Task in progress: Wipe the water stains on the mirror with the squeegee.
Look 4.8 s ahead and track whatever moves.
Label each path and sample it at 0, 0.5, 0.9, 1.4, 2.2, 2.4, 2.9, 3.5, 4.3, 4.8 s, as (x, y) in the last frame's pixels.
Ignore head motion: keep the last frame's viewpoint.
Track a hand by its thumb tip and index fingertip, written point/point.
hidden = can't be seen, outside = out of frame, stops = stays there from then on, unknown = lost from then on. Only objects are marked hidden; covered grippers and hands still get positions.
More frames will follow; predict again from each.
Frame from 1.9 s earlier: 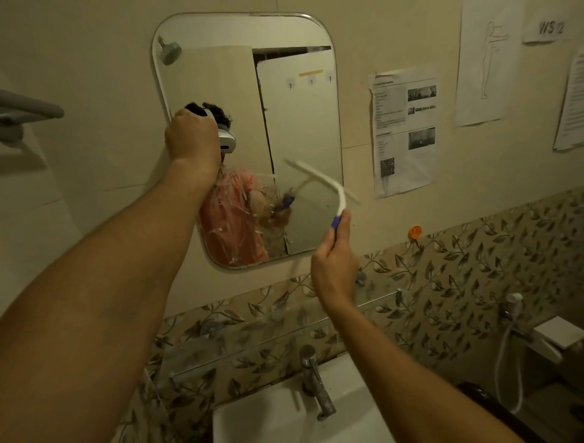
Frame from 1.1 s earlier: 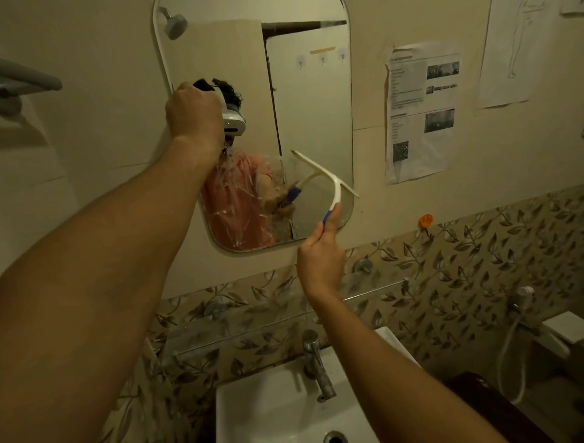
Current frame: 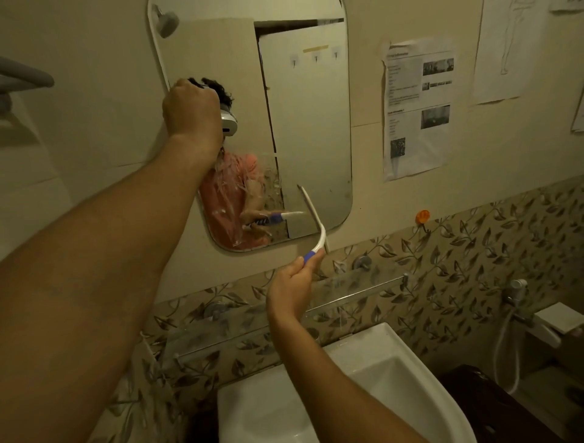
white squeegee with blue handle: (322, 237) (315, 135) (315, 184) (314, 236) (296, 144) (287, 139) (288, 211) (293, 264) (232, 122) (245, 200)
left hand: (202, 127)/(192, 112) (204, 123)/(192, 110) (201, 122)/(192, 109) (198, 117)/(188, 108) (201, 119)/(191, 105) (204, 117)/(192, 104) (198, 119)/(190, 103) (193, 120)/(186, 98) (183, 116)/(180, 93) (189, 127)/(187, 109)
right hand: (302, 257)/(325, 245) (306, 174)/(326, 142) (303, 228)/(323, 197) (300, 276)/(321, 249) (289, 191)/(307, 155) (279, 182)/(297, 146) (282, 259)/(299, 225) (288, 312)/(301, 276) (234, 176)/(246, 128) (257, 259)/(261, 213)

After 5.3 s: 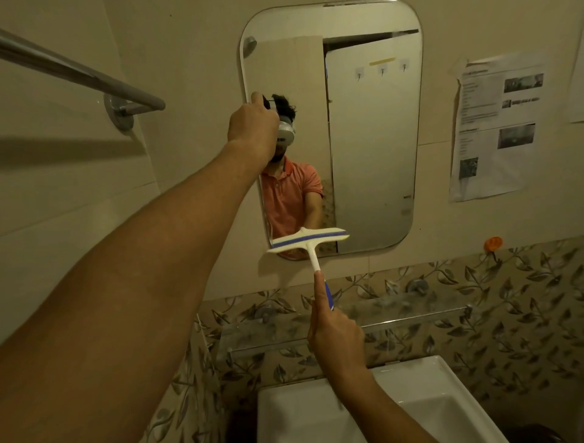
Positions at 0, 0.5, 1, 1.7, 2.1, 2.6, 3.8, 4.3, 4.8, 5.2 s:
white squeegee with blue handle: (313, 258) (310, 252) (295, 232) (342, 222) (353, 62) (299, 18) (284, 153) (290, 171) (294, 178) (312, 206)
left hand: (264, 147)/(263, 124) (264, 145)/(264, 130) (264, 147)/(264, 126) (265, 144)/(263, 117) (294, 174)/(284, 136) (292, 233)/(283, 196) (245, 114)/(244, 100) (263, 124)/(256, 92) (256, 127)/(254, 101) (258, 129)/(252, 103)
right hand: (314, 315)/(327, 275) (315, 304)/(326, 264) (303, 286)/(309, 245) (346, 280)/(358, 239) (353, 113)/(367, 65) (295, 71)/(311, 20) (281, 218)/(301, 170) (290, 233)/(308, 186) (299, 238)/(311, 190) (318, 264)/(329, 220)

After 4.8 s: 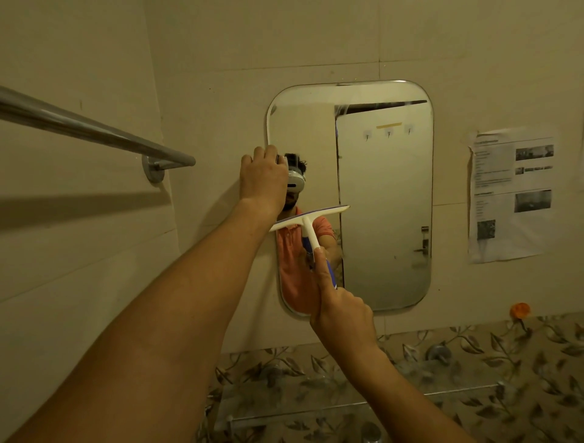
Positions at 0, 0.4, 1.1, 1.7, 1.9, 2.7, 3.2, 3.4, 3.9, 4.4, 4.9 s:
white squeegee with blue handle: (311, 234) (328, 263) (343, 342) (352, 137) (338, 101) (335, 139) (337, 182) (337, 200) (334, 251) (333, 292) (331, 283)
left hand: (276, 183)/(276, 160) (278, 185)/(274, 162) (277, 184)/(275, 161) (279, 190)/(276, 155) (277, 190)/(276, 157) (283, 198)/(273, 163) (288, 216)/(276, 149) (284, 219)/(276, 153) (285, 196)/(275, 159) (287, 203)/(272, 161) (285, 202)/(272, 163)
right hand: (314, 295)/(328, 248) (333, 325)/(345, 280) (345, 395)/(362, 352) (354, 173)/(364, 134) (344, 132)/(349, 91) (334, 174)/(346, 136) (337, 223)/(350, 181) (337, 246)/(352, 203) (336, 300)/(351, 254) (338, 349)/(350, 303) (340, 343)/(348, 297)

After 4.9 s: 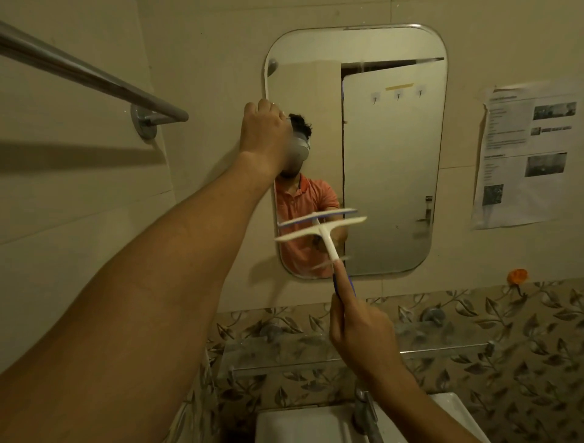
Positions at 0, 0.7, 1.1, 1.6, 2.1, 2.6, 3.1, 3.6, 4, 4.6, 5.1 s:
white squeegee with blue handle: (329, 245) (318, 242) (323, 274) (332, 287) (340, 293) (375, 242) (356, 60) (326, 30) (318, 31) (324, 35) (362, 33)
left hand: (284, 162)/(271, 120) (281, 157)/(269, 123) (282, 158)/(272, 121) (282, 154)/(272, 120) (281, 153)/(271, 125) (287, 153)/(278, 113) (285, 154)/(278, 106) (279, 151)/(276, 113) (282, 137)/(278, 112) (284, 152)/(278, 107) (287, 146)/(280, 115)
right hand: (337, 302)/(347, 259) (323, 304)/(331, 259) (330, 342)/(338, 288) (337, 355)/(346, 300) (363, 350)/(364, 305) (382, 304)/(388, 262) (396, 102)/(388, 57) (377, 50)/(349, 16) (372, 45)/(341, 10) (378, 52)/(351, 19) (417, 57)/(394, 22)

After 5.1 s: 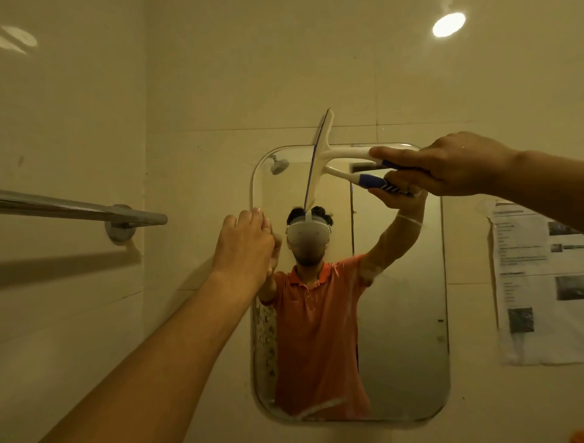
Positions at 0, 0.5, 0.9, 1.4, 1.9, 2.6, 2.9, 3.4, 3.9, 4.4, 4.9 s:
white squeegee with blue handle: (344, 153) (387, 154) (400, 163) (394, 171) (392, 179) (407, 202) (365, 164) (381, 166) (378, 175) (397, 221) (395, 220)
right hand: (402, 175)/(374, 144) (444, 183)/(423, 147) (444, 203)/(434, 164) (412, 229)/(422, 183) (393, 242)/(415, 198) (405, 255)/(431, 215) (388, 212)/(398, 170) (379, 222)/(400, 180) (370, 229)/(395, 189) (385, 281)/(411, 238) (377, 279)/(404, 241)

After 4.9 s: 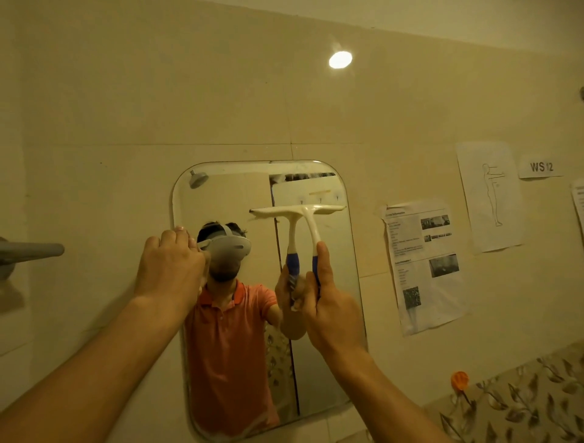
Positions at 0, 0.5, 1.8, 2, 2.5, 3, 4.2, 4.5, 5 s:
white squeegee with blue handle: (314, 227) (332, 179) (333, 210) (339, 219) (332, 162) (334, 202) (334, 187) (332, 210) (331, 193)
left hand: (195, 269)/(191, 234) (197, 272)/(191, 231) (205, 269)/(194, 252) (201, 272)/(197, 253) (197, 273)/(187, 249) (201, 270)/(191, 250) (194, 272)/(190, 249) (192, 268)/(188, 247) (194, 271)/(185, 241)
right hand: (304, 282)/(323, 245) (317, 225)/(342, 192) (332, 242)/(343, 205) (340, 249)/(347, 212) (333, 182)/(336, 152) (331, 225)/(341, 189) (327, 212)/(339, 180) (327, 231)/(340, 198) (323, 217)/(339, 185)

